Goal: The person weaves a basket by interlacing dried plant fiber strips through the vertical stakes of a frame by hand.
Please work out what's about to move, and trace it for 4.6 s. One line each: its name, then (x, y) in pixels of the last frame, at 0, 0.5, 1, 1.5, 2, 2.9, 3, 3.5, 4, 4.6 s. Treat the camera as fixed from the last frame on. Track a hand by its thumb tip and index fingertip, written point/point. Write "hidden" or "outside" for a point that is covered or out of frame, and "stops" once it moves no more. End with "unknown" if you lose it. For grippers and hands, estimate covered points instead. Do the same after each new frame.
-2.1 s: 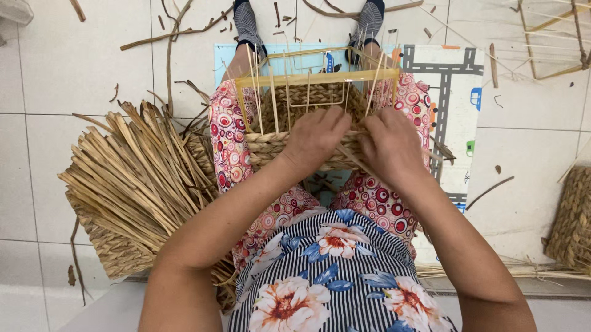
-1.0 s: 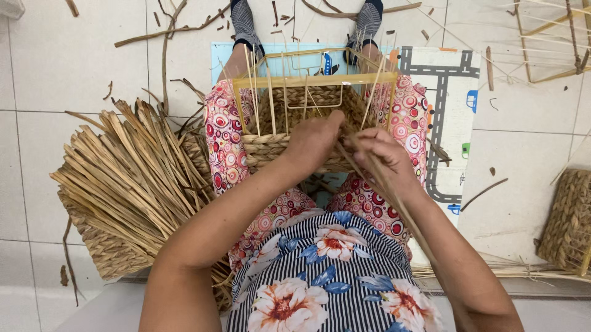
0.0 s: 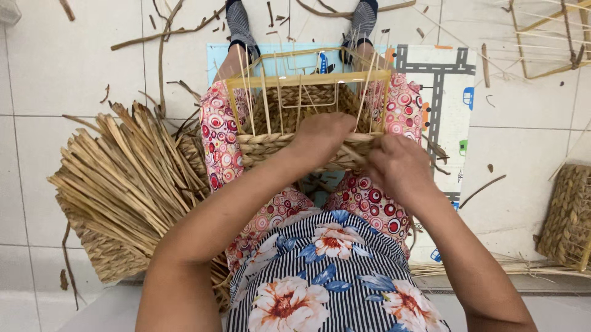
partly woven basket with yellow frame: (308, 116) (312, 117) (308, 116) (320, 114) (324, 115) (309, 116) stops
long flat dried fiber strip: hidden hidden hidden hidden hidden outside outside (231, 197) (339, 162) (452, 161)
thin brown dried fiber strip: (360, 160) (399, 121) (369, 188) (365, 202) (366, 203) (366, 203) (366, 203) (366, 203) (366, 203) (377, 194)
left hand: (348, 133)/(347, 128) (351, 133)/(347, 134) (354, 130)/(356, 127) (361, 131)/(363, 123) (170, 141)/(164, 126) outside outside (287, 205)/(286, 201) (203, 161)/(203, 144) (346, 161)/(345, 158)
right hand: (367, 167)/(371, 153) (366, 135)/(363, 120) (373, 139)/(370, 125) (371, 134)/(372, 131) (377, 131)/(389, 133) (303, 168)/(305, 164) (297, 172)/(298, 169) (310, 210)/(287, 179) (431, 159)/(434, 144) (377, 177)/(379, 152)

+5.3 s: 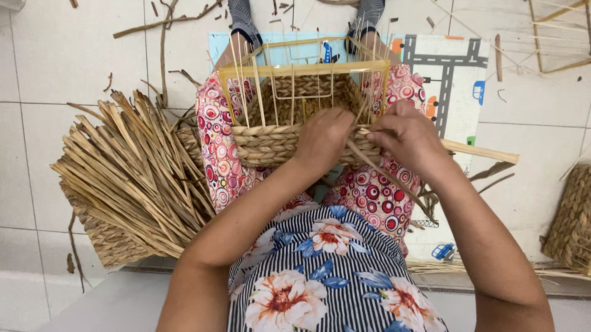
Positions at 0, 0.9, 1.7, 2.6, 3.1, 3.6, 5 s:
long flat dried fiber strip: (466, 150) (447, 138) hidden (474, 112) (443, 70) (371, 35) (465, 111)
thin brown dried fiber strip: (386, 175) (414, 175) (465, 127) (465, 146) (465, 155) (402, 174) (398, 186)
left hand: (347, 127)/(346, 125) (359, 130)/(357, 124) (360, 122)/(357, 118) (372, 119)/(366, 115) (370, 120)/(368, 114) (370, 116)/(366, 110) (364, 116)/(366, 106)
right hand: (372, 137)/(374, 132) (373, 150)/(379, 146) (382, 123)/(366, 130) (389, 123)/(399, 121) (374, 144)/(379, 140) (378, 89)/(384, 81) (505, 92)/(510, 85)

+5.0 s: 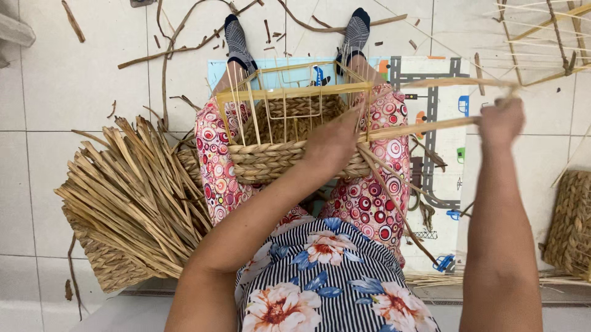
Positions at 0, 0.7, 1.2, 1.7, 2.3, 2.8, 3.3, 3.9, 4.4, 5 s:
partly woven basket with yellow frame: (297, 124) (299, 126) (286, 142) (311, 152) (326, 124) (334, 120) (342, 118) (339, 114) (332, 111) (335, 116)
long flat dried fiber strip: (457, 123) (436, 119) (376, 141) (374, 182) (381, 143) (377, 155) (383, 186) (387, 179) (380, 122) (367, 96)
thin brown dried fiber strip: (392, 198) (382, 177) (438, 172) (390, 118) (344, 65) (301, 72) (221, 84) hidden hidden (292, 205)
left hand: (356, 132)/(358, 122) (379, 128)/(385, 123) (353, 147)/(349, 144) (268, 209)/(272, 211) (231, 146)/(231, 147) (246, 146)/(246, 145) (245, 148)/(244, 140) (255, 137)/(249, 141) (261, 148)/(263, 139) (261, 145)/(260, 141)
right hand: (494, 103)/(498, 96) (385, 178)/(382, 162) (425, 123)/(415, 126) (446, 79)/(434, 87) (418, 104)/(437, 88) (283, 183)/(284, 179) (263, 149)/(264, 151) (285, 150)/(293, 151) (303, 131)/(309, 134) (283, 151)/(272, 156)

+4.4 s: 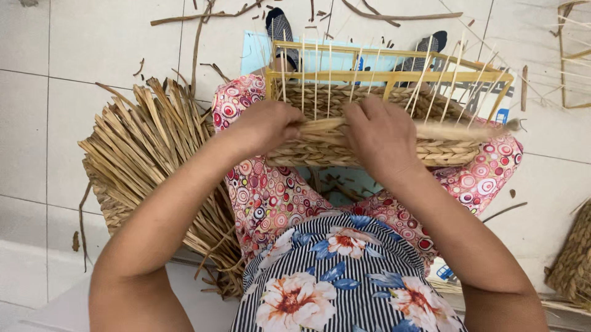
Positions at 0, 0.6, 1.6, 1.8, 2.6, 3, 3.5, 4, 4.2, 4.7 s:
partly woven basket with yellow frame: (380, 113) (379, 117) (373, 116) (374, 117) (367, 116) (370, 115) stops
long flat dried fiber strip: (429, 132) (419, 103) (424, 143) (427, 144) (421, 178) (424, 179) (419, 178) (425, 170) (429, 112) (415, 73)
thin brown dried fiber strip: hidden (324, 200) (367, 103) (379, 77) (367, 104) (362, 114) hidden hidden hidden hidden
left hand: (298, 137)/(301, 128) (298, 134)/(298, 130) (309, 142)/(313, 135) (311, 132)/(311, 129) (304, 129)/(307, 122) (309, 129)/(307, 124) (312, 134)/(309, 130) (316, 132)/(321, 122) (318, 130)/(325, 125) (316, 130)/(313, 127)
right hand: (348, 127)/(353, 131) (317, 145)/(304, 148) (341, 134)/(342, 132) (325, 138)/(324, 133) (338, 138)/(338, 125) (315, 147)/(319, 142) (335, 136)/(337, 126) (340, 164)/(347, 149) (347, 133)/(350, 125) (334, 137)/(330, 134)

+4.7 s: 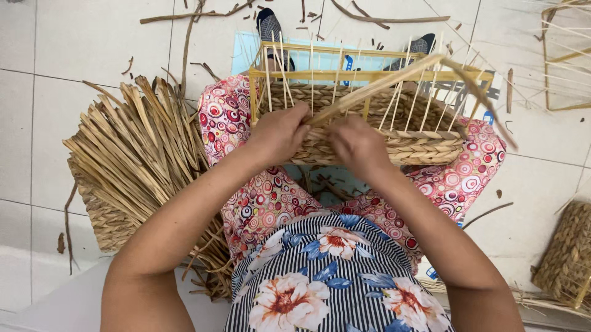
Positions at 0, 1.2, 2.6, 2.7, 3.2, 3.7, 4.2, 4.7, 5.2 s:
long flat dried fiber strip: (406, 72) (432, 139) (430, 175) (431, 175) (382, 208) (357, 200) stops
long flat dried fiber strip: hidden hidden hidden hidden hidden (130, 196) (100, 139) (221, 164) (397, 139)
left hand: (308, 129)/(305, 126) (320, 127)/(323, 121) (324, 127)/(322, 130) (328, 126)/(325, 132) (342, 122)/(339, 121) (133, 180)/(121, 186) (106, 139)/(100, 144) (228, 161)/(235, 159) (279, 137)/(280, 130)
right hand: (326, 136)/(322, 133) (354, 146)/(359, 136) (344, 138)/(347, 130) (345, 140)/(350, 138) (411, 240)/(411, 226) (352, 202)/(349, 184) (314, 198)/(312, 183) (307, 182)/(299, 153) (446, 143)/(434, 149)

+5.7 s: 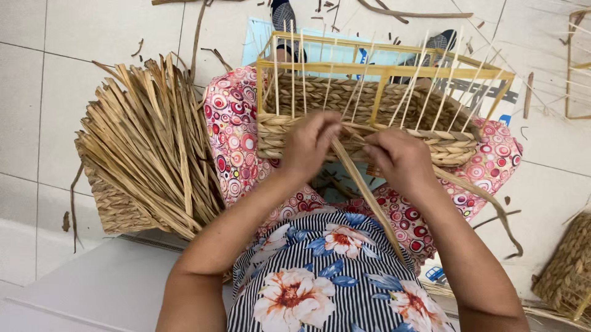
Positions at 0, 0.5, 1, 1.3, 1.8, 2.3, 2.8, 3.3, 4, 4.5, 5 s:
long flat dried fiber strip: (369, 198) (371, 202) (386, 212) (455, 100) (435, 66) (422, 176) (451, 165) (452, 106) (368, 53) (351, 64) (328, 80)
long flat dried fiber strip: (443, 175) (469, 158) (466, 164) (482, 173) (372, 157) (394, 178) (456, 180) (460, 196) (398, 168) (390, 170) (396, 177)
left hand: (342, 129)/(340, 124) (330, 136)/(333, 133) (344, 122)/(348, 113) (348, 129)/(349, 120) (348, 119)/(344, 113) (354, 115)/(347, 116) (358, 122)/(363, 117) (371, 127)/(363, 121) (357, 116)/(356, 113) (366, 123)/(365, 120) (366, 122)/(378, 117)
right hand: (365, 150)/(365, 140) (340, 133)/(340, 124) (352, 158)/(363, 147) (378, 118)/(386, 119) (371, 119)/(366, 129) (383, 131)/(385, 126) (385, 131)/(385, 131) (378, 139)/(386, 139) (383, 92)/(391, 87) (408, 130)/(412, 128) (419, 126)/(426, 127)

